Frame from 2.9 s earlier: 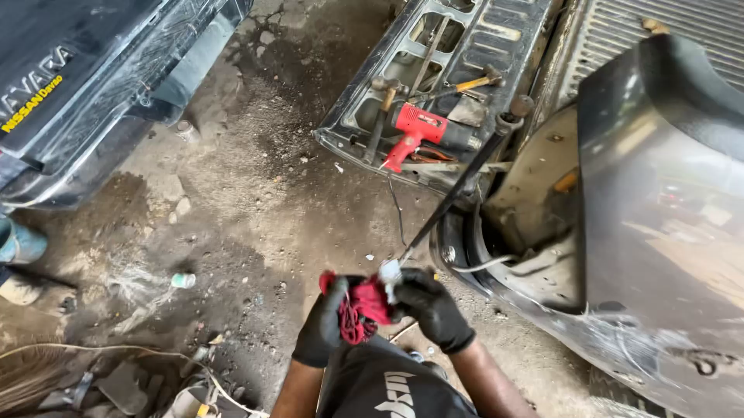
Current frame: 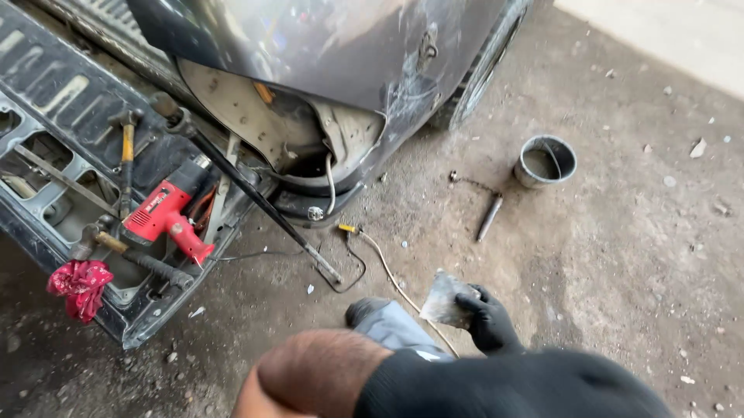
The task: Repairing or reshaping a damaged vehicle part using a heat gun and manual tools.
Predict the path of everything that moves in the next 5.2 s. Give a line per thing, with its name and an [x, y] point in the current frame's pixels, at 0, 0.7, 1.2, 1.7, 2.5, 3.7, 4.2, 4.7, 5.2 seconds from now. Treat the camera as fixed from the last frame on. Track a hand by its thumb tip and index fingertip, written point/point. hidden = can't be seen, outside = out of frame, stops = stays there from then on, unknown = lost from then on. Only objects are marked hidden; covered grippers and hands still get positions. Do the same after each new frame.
flat metal scraper: [448, 300] [509, 187] [441, 106] hidden hidden [426, 106] [422, 112] [417, 114] [429, 113]
left hand: outside/[336, 356] [420, 163]/[421, 164] [411, 168]/[408, 174] [509, 186]/[500, 186] [432, 102]/[413, 114] [413, 125]/[414, 125] stops
right hand: [461, 301]/[455, 297] [518, 173]/[506, 171] [452, 105]/[448, 107] [444, 97]/[433, 100] [440, 98]/[431, 100] [442, 97]/[425, 101] [431, 106]/[423, 108] [422, 115]/[410, 120] [425, 117]/[411, 123]

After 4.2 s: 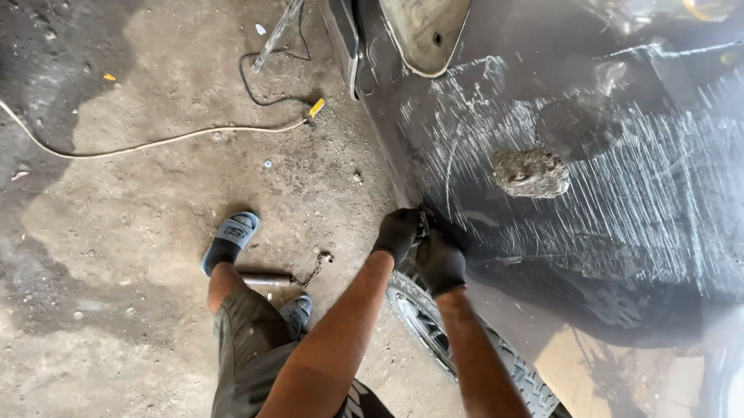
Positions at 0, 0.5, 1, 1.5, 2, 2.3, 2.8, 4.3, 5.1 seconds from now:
flat metal scraper: [423, 226] [425, 222] [417, 233] [408, 245] [399, 257] [416, 250] hidden [433, 226] [396, 260]
left hand: [419, 214]/[425, 215] [419, 216]/[423, 220] [418, 218]/[423, 224] [410, 240]/[414, 238] [394, 242]/[392, 238] [396, 222]/[399, 229] [413, 224]/[409, 232] [421, 238]/[424, 239] [410, 215]/[416, 221]
right hand: [424, 240]/[427, 231] [420, 227]/[423, 209] [416, 235]/[420, 216] [406, 247]/[410, 242] [392, 268]/[393, 254] [416, 257]/[417, 245] [402, 238]/[413, 213] [428, 251]/[431, 236] [409, 229]/[408, 217]

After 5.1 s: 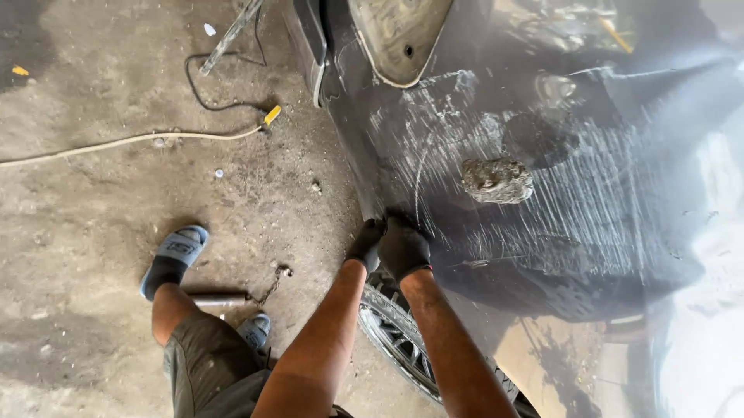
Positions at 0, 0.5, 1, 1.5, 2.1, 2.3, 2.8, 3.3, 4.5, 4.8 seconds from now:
flat metal scraper: [376, 262] [351, 284] [183, 194] [226, 33] outside outside outside outside outside outside
left hand: [386, 221]/[392, 227] [340, 257]/[342, 267] [139, 158]/[147, 186] outside/[93, 12] outside outside outside outside outside outside
right hand: [388, 233]/[386, 222] [344, 276]/[340, 273] [172, 190]/[173, 175] outside/[212, 5] outside outside outside outside outside outside

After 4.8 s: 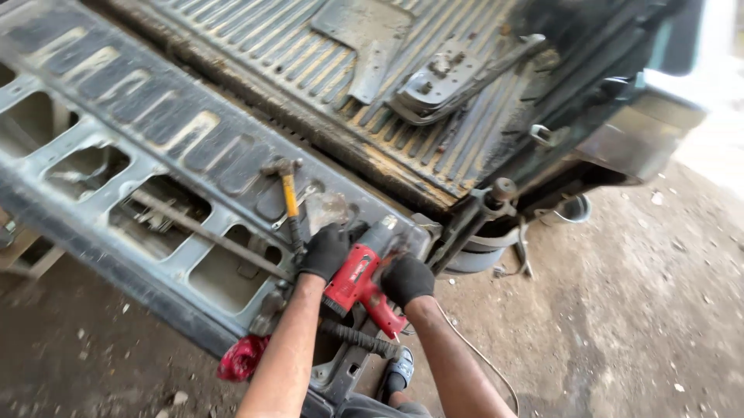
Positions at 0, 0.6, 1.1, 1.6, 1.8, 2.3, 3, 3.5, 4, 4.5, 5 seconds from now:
orange-handled pliers: [395, 253] [420, 255] [493, 399] [599, 336] [599, 343] [593, 370] [491, 382] [436, 353] [489, 346] [480, 318] [476, 320]
small glue-covered pull tab: hidden hidden hidden [574, 289] [562, 292] [533, 314] [464, 358] [414, 308] [488, 293] [471, 267] [463, 272]
left hand: [345, 232]/[339, 233] [321, 234]/[325, 247] [410, 295]/[423, 303] [560, 303]/[562, 308] [553, 306]/[549, 304] [519, 324]/[522, 330] [437, 383]/[446, 391] [371, 326]/[374, 333] [423, 274]/[422, 270] [427, 278]/[426, 261] [414, 279]/[418, 279]
right hand: [391, 265]/[400, 267] [438, 285]/[445, 264] [538, 404]/[526, 396] [633, 389]/[615, 356] [629, 387]/[622, 365] outside/[621, 402] [527, 407]/[506, 401] [473, 384]/[440, 364] [521, 380]/[491, 361] [511, 343]/[483, 329] [508, 343]/[479, 332]

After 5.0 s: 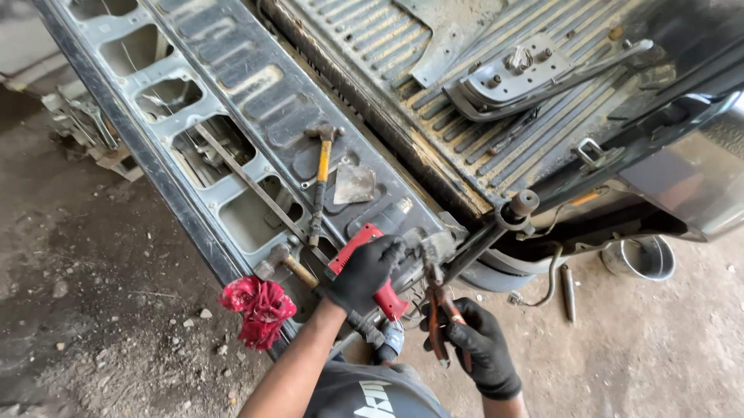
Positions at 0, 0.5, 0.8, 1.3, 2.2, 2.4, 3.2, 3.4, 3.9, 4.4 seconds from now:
flat metal scraper: [353, 185] [353, 185] [353, 185] [353, 185] [343, 167] [345, 162] [449, 290] [433, 305] [428, 303] [415, 247]
orange-handled pliers: [439, 302] [303, 270] [271, 298] [227, 327] [278, 301] [300, 299] [378, 271] [384, 275] [375, 268] [360, 258]
red heat gun: [363, 244] [363, 244] [363, 244] [354, 247] [323, 240] stops
small glue-covered pull tab: [437, 247] [279, 241] [238, 255] [204, 283] [282, 259] [319, 259] [416, 276] [417, 281] [408, 269] [389, 242]
left hand: [395, 247]/[401, 249] [324, 282]/[334, 272] [280, 298]/[288, 285] [239, 325]/[250, 323] [292, 315]/[286, 311] [311, 309]/[300, 302] [367, 284]/[365, 270] [374, 286]/[374, 265] [364, 268]/[365, 260] [362, 268]/[347, 258]
right hand: [457, 328]/[437, 313] [303, 308]/[316, 284] [321, 274]/[339, 264] [355, 292]/[369, 255] [348, 166]/[353, 158] [356, 155]/[358, 155] [454, 306]/[456, 295] [442, 310]/[440, 301] [435, 305]/[438, 300] [415, 238]/[425, 239]

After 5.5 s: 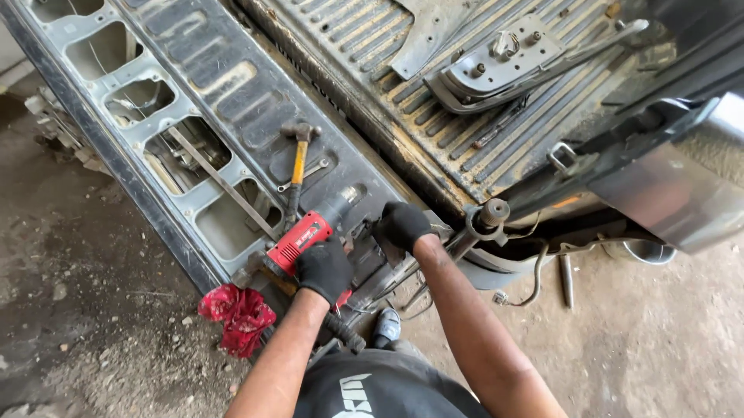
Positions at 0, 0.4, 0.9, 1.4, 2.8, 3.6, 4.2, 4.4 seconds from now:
flat metal scraper: [386, 242] [398, 236] [379, 248] [384, 239] [396, 306] [388, 327] [367, 345] [386, 258]
orange-handled pliers: [348, 247] [345, 282] [334, 286] [348, 304] [242, 254] [237, 180] stops
small glue-covered pull tab: [367, 231] [367, 222] [355, 227] [370, 243] [391, 249] [369, 265] [356, 247] [358, 250]
left hand: [349, 254]/[337, 256] [361, 271]/[359, 278] [351, 283]/[346, 282] [367, 281]/[370, 303] [264, 265]/[254, 270] [342, 250]/[345, 240] [356, 248]/[359, 266] [359, 251]/[361, 266]
right hand: [378, 228]/[387, 225] [401, 228]/[403, 217] [388, 247]/[396, 243] [393, 238]/[394, 228] [387, 261]/[387, 252] [367, 278]/[364, 279] [367, 336]/[360, 305] [388, 272]/[389, 258]

